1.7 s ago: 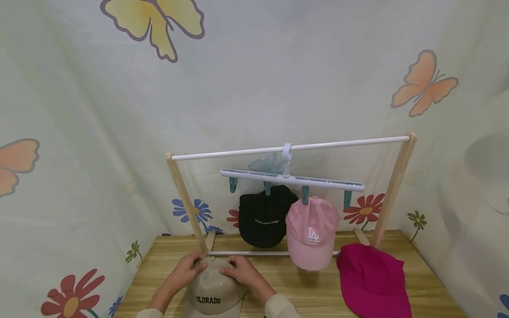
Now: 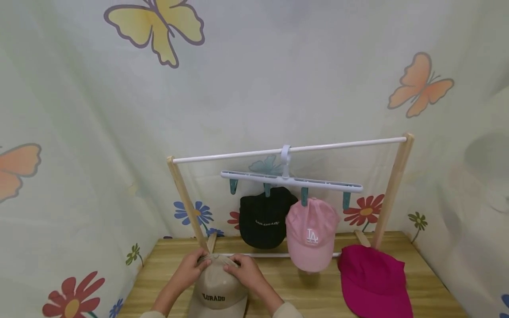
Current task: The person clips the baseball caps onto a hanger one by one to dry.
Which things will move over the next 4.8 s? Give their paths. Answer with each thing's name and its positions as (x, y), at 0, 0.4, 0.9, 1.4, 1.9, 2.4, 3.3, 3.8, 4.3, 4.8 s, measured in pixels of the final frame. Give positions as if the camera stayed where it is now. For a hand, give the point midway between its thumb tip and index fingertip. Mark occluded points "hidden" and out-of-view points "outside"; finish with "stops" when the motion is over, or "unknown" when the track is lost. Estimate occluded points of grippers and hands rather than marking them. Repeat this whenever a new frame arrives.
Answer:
beige Colorado baseball cap: (219, 289) (219, 288) (219, 288) (221, 286) (222, 285) (223, 285) (226, 285) (229, 284) (230, 282) (231, 280)
left hand: (217, 257) (217, 256) (215, 254) (217, 252) (218, 249) (219, 248) (221, 248) (222, 247) (222, 245) (223, 243)
right hand: (230, 262) (229, 262) (229, 260) (230, 257) (231, 255) (232, 253) (234, 253) (236, 252) (237, 249) (238, 246)

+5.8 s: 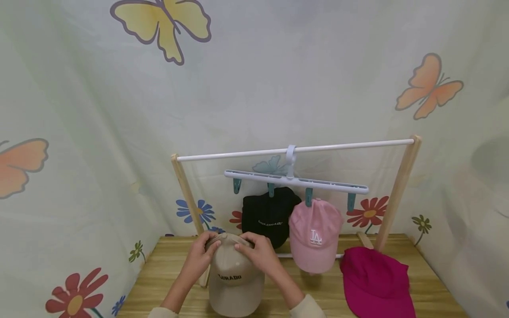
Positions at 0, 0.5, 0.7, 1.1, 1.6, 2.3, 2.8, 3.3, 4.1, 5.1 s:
beige Colorado baseball cap: (235, 275) (235, 271) (234, 270) (235, 269) (236, 267) (236, 264) (236, 263) (236, 259) (237, 256) (239, 252)
left hand: (226, 238) (226, 234) (225, 233) (226, 231) (227, 229) (228, 226) (228, 224) (229, 221) (232, 218) (235, 212)
right hand: (240, 240) (241, 237) (240, 236) (241, 234) (243, 232) (244, 230) (244, 229) (244, 225) (246, 222) (249, 218)

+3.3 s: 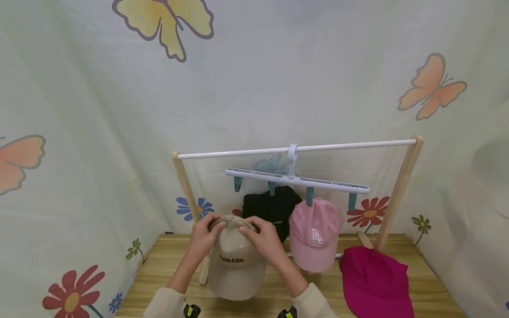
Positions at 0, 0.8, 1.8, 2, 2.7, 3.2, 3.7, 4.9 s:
beige Colorado baseball cap: (236, 258) (237, 255) (239, 250) (240, 248) (239, 246) (240, 245) (241, 243) (240, 240)
left hand: (230, 219) (232, 216) (236, 211) (236, 210) (235, 209) (236, 207) (238, 206) (236, 195)
right hand: (245, 224) (247, 221) (249, 217) (249, 216) (248, 215) (248, 214) (249, 212) (250, 209)

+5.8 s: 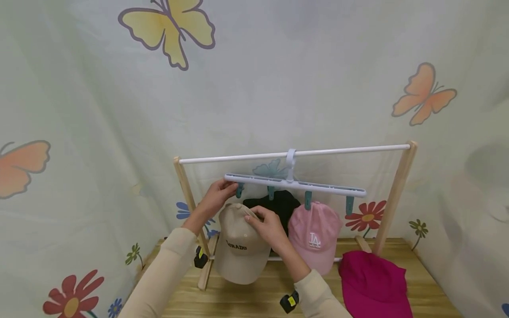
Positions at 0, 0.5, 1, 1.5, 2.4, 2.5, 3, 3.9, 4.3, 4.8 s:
left hand: (243, 181) (244, 186) (244, 188) (245, 191) (245, 195) stops
right hand: (250, 214) (251, 217) (253, 220) (255, 219) (255, 218) (254, 218) (253, 219) (253, 220) (255, 220) (260, 220)

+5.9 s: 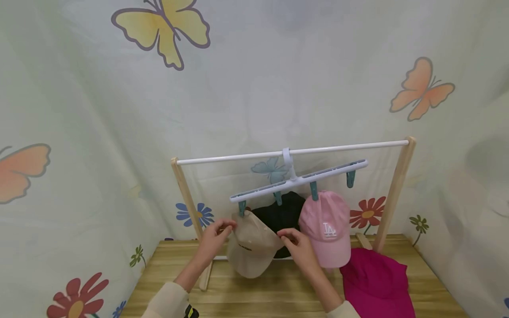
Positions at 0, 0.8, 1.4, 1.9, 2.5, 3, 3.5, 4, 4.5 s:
left hand: (239, 223) (257, 256) (269, 268) (276, 276) (285, 282) (286, 284) (294, 280) (307, 278) (317, 280)
right hand: (283, 233) (288, 259) (295, 271) (310, 276) (329, 276) (341, 269) (348, 267) (363, 263) (373, 261)

